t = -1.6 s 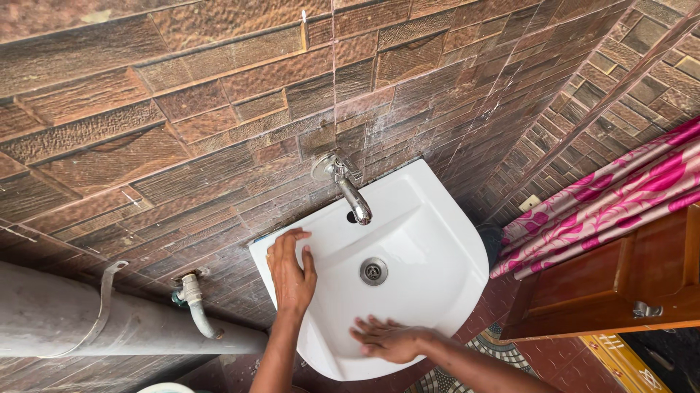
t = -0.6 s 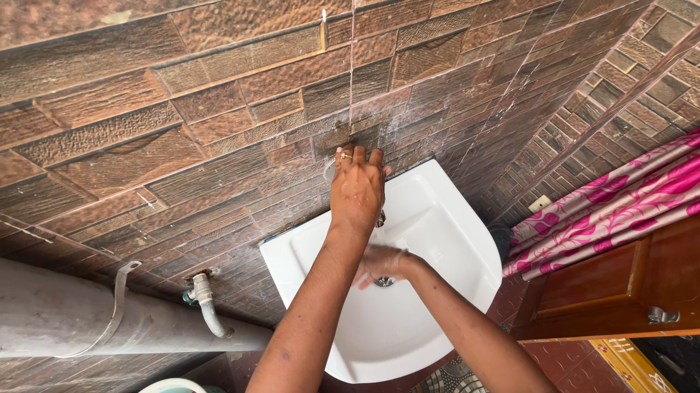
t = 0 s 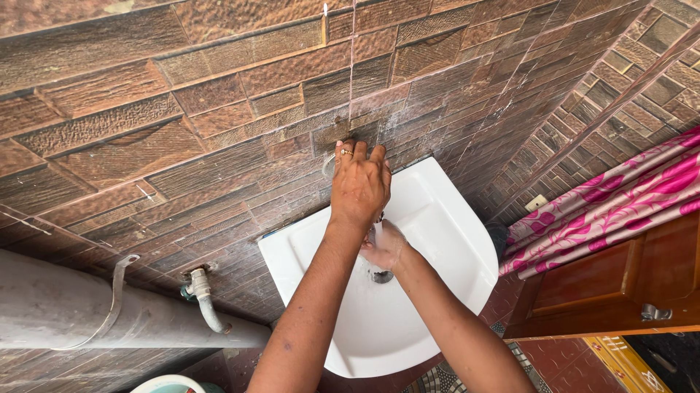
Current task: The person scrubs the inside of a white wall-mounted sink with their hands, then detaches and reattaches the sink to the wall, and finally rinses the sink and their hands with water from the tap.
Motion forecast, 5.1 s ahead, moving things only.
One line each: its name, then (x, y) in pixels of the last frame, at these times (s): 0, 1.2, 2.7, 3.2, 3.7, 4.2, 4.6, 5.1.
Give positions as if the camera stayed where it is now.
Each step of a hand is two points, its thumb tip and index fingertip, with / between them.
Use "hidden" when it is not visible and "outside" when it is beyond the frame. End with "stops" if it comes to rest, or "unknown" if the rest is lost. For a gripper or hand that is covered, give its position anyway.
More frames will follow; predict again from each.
left hand: (386, 165)/(378, 156) (460, 273)/(436, 257) (472, 258)/(450, 246) (435, 282)/(437, 274) (379, 330)/(371, 334) (379, 330)/(373, 337) (382, 331)/(377, 337) (332, 361)/(313, 336)
right hand: (366, 214)/(365, 220) (427, 217)/(447, 192) (449, 198)/(442, 199) (461, 223)/(460, 227) (426, 321)/(437, 317) (459, 267)/(462, 264) (400, 366)/(397, 355) (390, 352)/(381, 335)

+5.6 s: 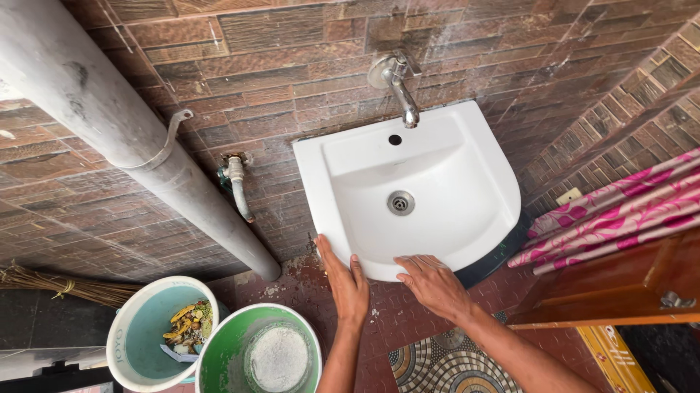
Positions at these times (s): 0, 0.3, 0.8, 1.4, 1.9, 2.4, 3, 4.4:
left hand: (350, 253)/(318, 234) (328, 198)/(303, 180) (335, 200)/(299, 185) (339, 177)/(294, 144) (346, 234)/(321, 195) (343, 200)/(336, 176) (413, 71)/(415, 67) (385, 122)/(388, 106)
right hand: (394, 278)/(396, 255) (361, 271)/(368, 239) (355, 276)/(362, 242) (349, 270)/(359, 241) (410, 235)/(427, 205) (404, 263)/(402, 257) (413, 126)/(407, 136) (446, 218)/(451, 225)

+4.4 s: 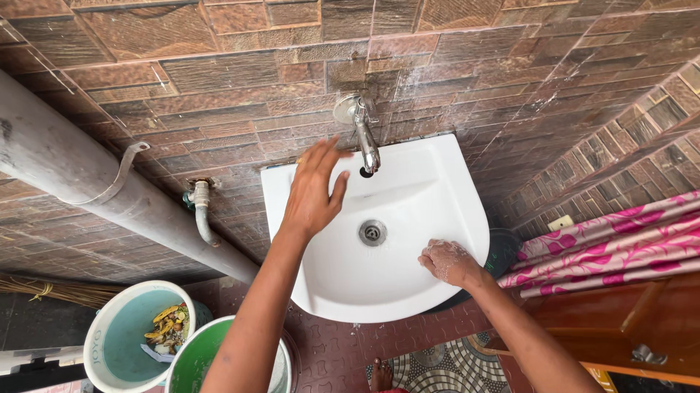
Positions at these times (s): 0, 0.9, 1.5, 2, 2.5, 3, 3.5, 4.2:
left hand: (345, 174)/(349, 157) (307, 265)/(315, 254) (383, 291)/(375, 297) (388, 292)/(376, 297) (414, 308)/(387, 294) (409, 339)/(377, 314) (330, 317)/(334, 290) (287, 307)/(321, 277)
right hand: (415, 263)/(422, 268) (425, 289)/(426, 284) (440, 274)/(442, 269) (452, 268)/(449, 270) (466, 300)/(456, 274) (460, 304)/(489, 283) (388, 329)/(396, 317) (364, 302)/(354, 313)

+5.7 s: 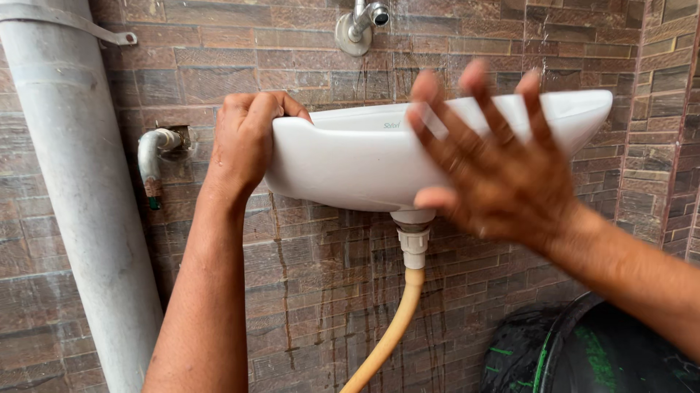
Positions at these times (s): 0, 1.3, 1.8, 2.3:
left hand: (272, 101)/(305, 119) (517, 59)/(481, 111) (570, 200)/(557, 198) outside
right hand: (418, 214)/(407, 132) (545, 54)/(547, 106) (660, 91)/(692, 113) outside

